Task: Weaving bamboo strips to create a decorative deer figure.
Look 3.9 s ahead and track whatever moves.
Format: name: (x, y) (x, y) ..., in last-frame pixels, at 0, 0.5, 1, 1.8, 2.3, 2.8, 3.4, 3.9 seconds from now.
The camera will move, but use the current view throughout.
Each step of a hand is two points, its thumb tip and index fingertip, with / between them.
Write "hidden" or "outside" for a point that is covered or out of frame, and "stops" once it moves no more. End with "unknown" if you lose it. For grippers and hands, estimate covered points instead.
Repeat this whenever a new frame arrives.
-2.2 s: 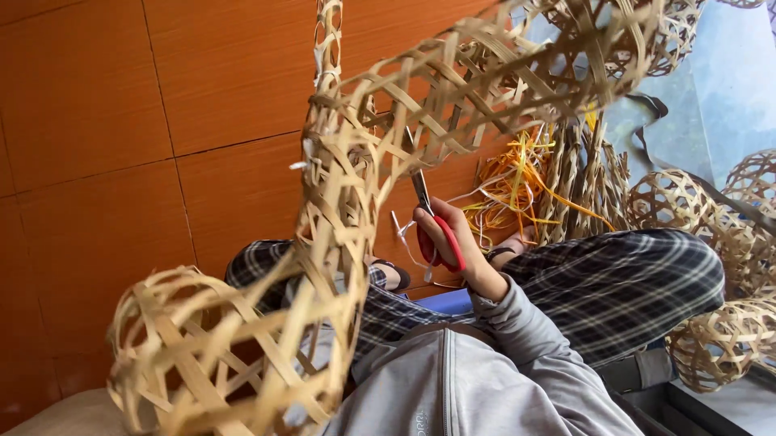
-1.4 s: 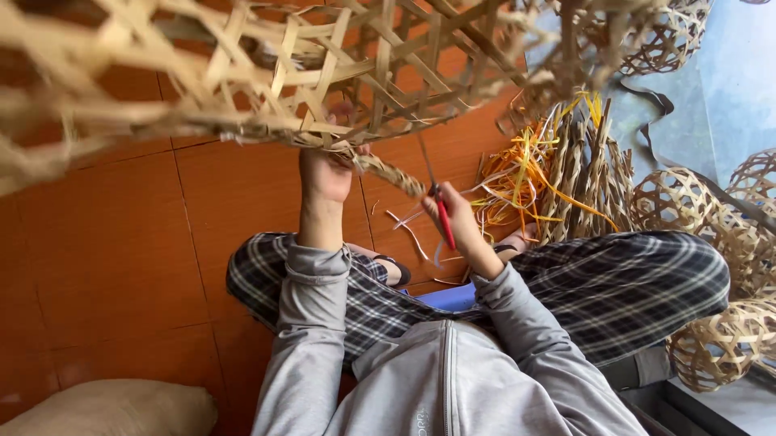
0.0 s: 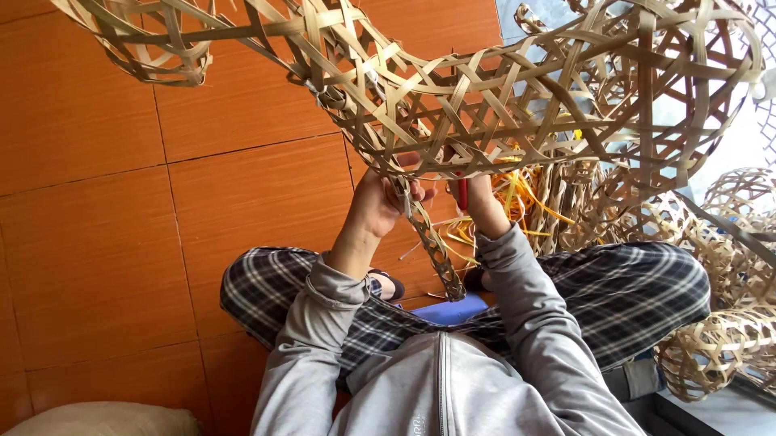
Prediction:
woven bamboo deer figure: (406, 103) (406, 100) (373, 107) (342, 125) (356, 114) (362, 150) (368, 146) (357, 121)
red-handled scissors: (462, 188) (449, 195) (419, 246) stops
left hand: (393, 158)/(417, 157) (377, 158)/(399, 164) (343, 148)/(353, 141) (313, 155)/(324, 146) (329, 142)/(343, 139) (324, 168)/(325, 141) (294, 173)/(308, 155) (320, 136)/(324, 128)
right hand: (443, 159)/(442, 154) (434, 187)/(447, 173) (436, 196)/(451, 188) (468, 159)/(475, 149) (458, 175)/(460, 175) (481, 140)/(482, 137) (466, 121)/(465, 113) (474, 147)/(473, 136)

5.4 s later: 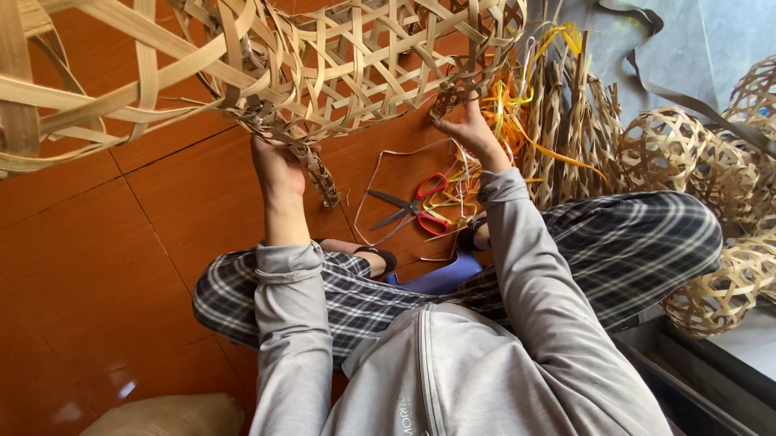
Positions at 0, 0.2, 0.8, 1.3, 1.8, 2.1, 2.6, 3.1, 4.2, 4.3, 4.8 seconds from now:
woven bamboo deer figure: (303, 73) (306, 66) (313, 79) stops
thin white tying strip: (383, 154) (383, 154) (383, 154) (375, 168) (354, 238) (325, 251) (337, 310) (433, 281) (304, 213) (303, 218) (352, 265)
left hand: (266, 118)/(285, 111) (268, 115)/(288, 109) (261, 107)/(303, 105) (231, 163)/(218, 142) (369, 216)/(369, 204) (375, 200)/(382, 191) (360, 207)/(365, 212) (354, 224)/(351, 221) (291, 150)/(280, 131) (285, 136)/(268, 118) (298, 136)/(284, 118)
right hand: (436, 117)/(467, 82) (436, 113)/(476, 73) (438, 102)/(457, 81) (376, 191)/(370, 168) (383, 218)/(379, 214) (389, 193)/(389, 191) (624, 179)/(640, 132) (691, 138)/(672, 122) (389, 166)/(383, 163) (380, 175)/(376, 173) (333, 179)/(334, 137)

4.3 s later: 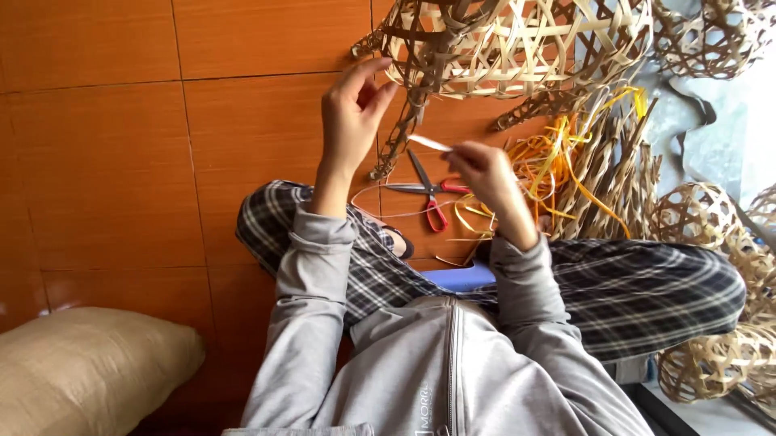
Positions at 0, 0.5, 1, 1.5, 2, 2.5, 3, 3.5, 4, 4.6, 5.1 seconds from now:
woven bamboo deer figure: (458, 42) (452, 38) (448, 33) (457, 27) (460, 26) (465, 30) (472, 33) (475, 34) (478, 32) (486, 30) (491, 31)
thin white tying strip: (433, 144) (423, 221) (410, 232) (444, 149) (444, 138) (439, 134) (442, 132) (448, 128) (451, 124) (465, 126) (478, 117)
left hand: (394, 84)/(387, 62) (416, 85)/(409, 64) (412, 78)/(404, 98) (412, 76)/(422, 85) (416, 91)/(427, 99) (423, 99)/(430, 105) (423, 97)/(432, 104) (423, 98)/(432, 91) (422, 100)/(431, 97) (430, 113)/(442, 102) (437, 118)/(449, 105)
right hand: (450, 158)/(445, 156) (393, 152)/(412, 112) (401, 158)/(414, 115) (460, 157)/(451, 143) (440, 149)/(451, 156) (432, 136)/(443, 148) (434, 136)/(442, 143) (440, 136)/(446, 135) (437, 129)/(445, 136) (455, 122)/(477, 114) (461, 121)/(462, 96)

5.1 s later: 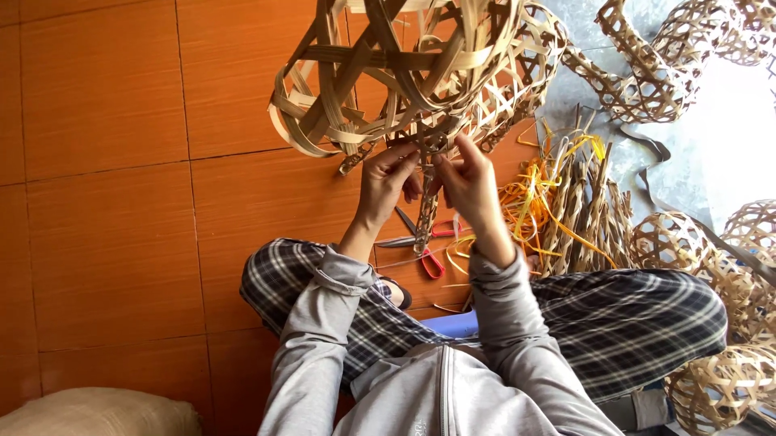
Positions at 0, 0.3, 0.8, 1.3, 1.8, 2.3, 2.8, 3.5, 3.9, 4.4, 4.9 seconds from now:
woven bamboo deer figure: (449, 82) (451, 83) (444, 86) (447, 87) (441, 90) (438, 91) (429, 79) (414, 76) (406, 76) (415, 77) (426, 87)
thin white tying strip: (436, 151) (432, 166) (416, 157) (419, 161) (430, 164) (401, 200) (416, 186) (381, 188) (394, 192) (410, 215) (412, 188)
left hand: (414, 157)/(424, 145) (419, 159)/(428, 141) (411, 153)/(409, 146) (407, 168)/(405, 163) (423, 165)/(419, 162) (420, 175)/(417, 167) (412, 163)/(407, 161) (380, 145)/(370, 157) (410, 164)/(404, 167) (411, 157)/(403, 156) (411, 174)/(410, 168)
right hand: (435, 157)/(434, 136) (433, 157)/(429, 147) (425, 161)/(426, 138) (435, 162)/(439, 161) (437, 174)/(440, 175) (436, 170)/(433, 163) (427, 168)/(416, 149) (431, 150)/(435, 143) (438, 142)/(439, 147) (412, 168)/(421, 160) (415, 202)/(416, 194)

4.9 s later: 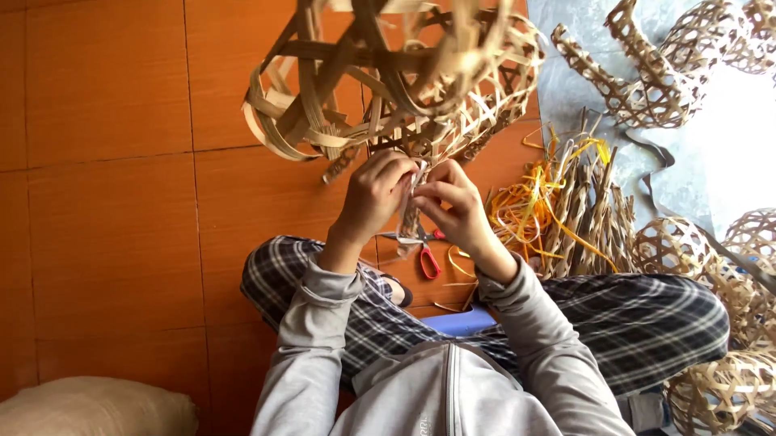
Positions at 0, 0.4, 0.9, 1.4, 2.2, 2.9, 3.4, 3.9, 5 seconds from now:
woven bamboo deer figure: (430, 87) (438, 91) (432, 91) (430, 89) (423, 84) (405, 108) (404, 110) (407, 105) (415, 92)
red-handled scissors: (423, 240) (423, 240) (423, 240) (423, 240) (423, 240) (423, 240) (436, 230) (489, 216) (410, 186)
thin white tying strip: (413, 188) (413, 187) (409, 170) (397, 163) (400, 166) (405, 219) (411, 211) (435, 164) (382, 169)
left hand: (413, 174)/(413, 168) (405, 180)/(414, 171) (404, 166)/(404, 159) (396, 168)/(385, 148) (393, 167)/(390, 167) (394, 153)/(384, 162) (393, 152)/(386, 160) (391, 148)/(386, 155) (384, 165)/(388, 170)
right hand: (416, 202)/(417, 194) (427, 177)/(433, 160) (420, 177)/(419, 171) (405, 184)/(401, 161) (414, 150)/(408, 140) (429, 209)/(429, 204) (446, 247)/(445, 221) (478, 209)/(477, 213) (416, 209)/(406, 205)

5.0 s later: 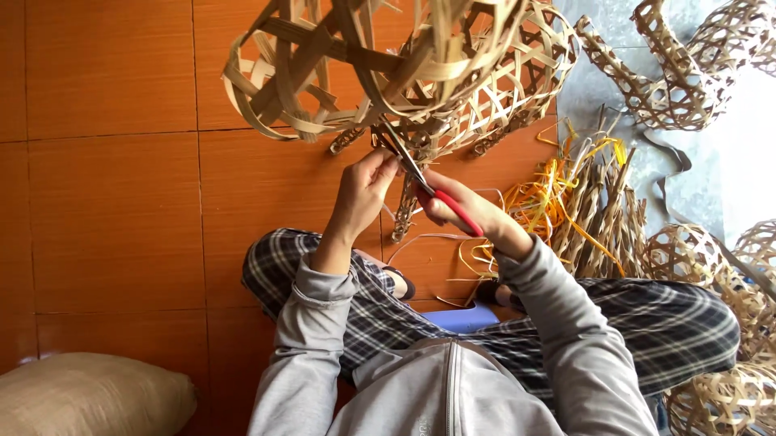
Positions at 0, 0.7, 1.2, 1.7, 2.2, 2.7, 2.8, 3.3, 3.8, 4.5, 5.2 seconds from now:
woven bamboo deer figure: (430, 85) (431, 86) (428, 85) (428, 85) (436, 74) (453, 92) (461, 90) (444, 99) (448, 111) (452, 133) (469, 138)
red-handled scissors: (424, 184) (426, 199) (477, 237) stops
thin white tying strip: (394, 163) (393, 207) (398, 209) (431, 198) (437, 185) (441, 229) (441, 204) hidden hidden hidden hidden
left hand: (396, 159)/(400, 164) (396, 165)/(403, 164) (392, 174)/(391, 177) (395, 184)/(392, 182) (386, 129)/(377, 110) (401, 148)/(400, 138) (401, 154)/(397, 134) (404, 141)/(377, 92) (404, 132)/(399, 83) (392, 136)/(394, 107) (400, 136)/(397, 128)
right hand: (429, 207)/(417, 202) (409, 220)/(417, 202) (463, 241)/(476, 239) (422, 204)/(414, 212) (435, 184)/(445, 165) (464, 169)/(465, 151) (470, 161)/(471, 143) (453, 170)/(451, 156) (463, 169)/(466, 149) (466, 147)/(472, 135) (473, 169)/(472, 147)

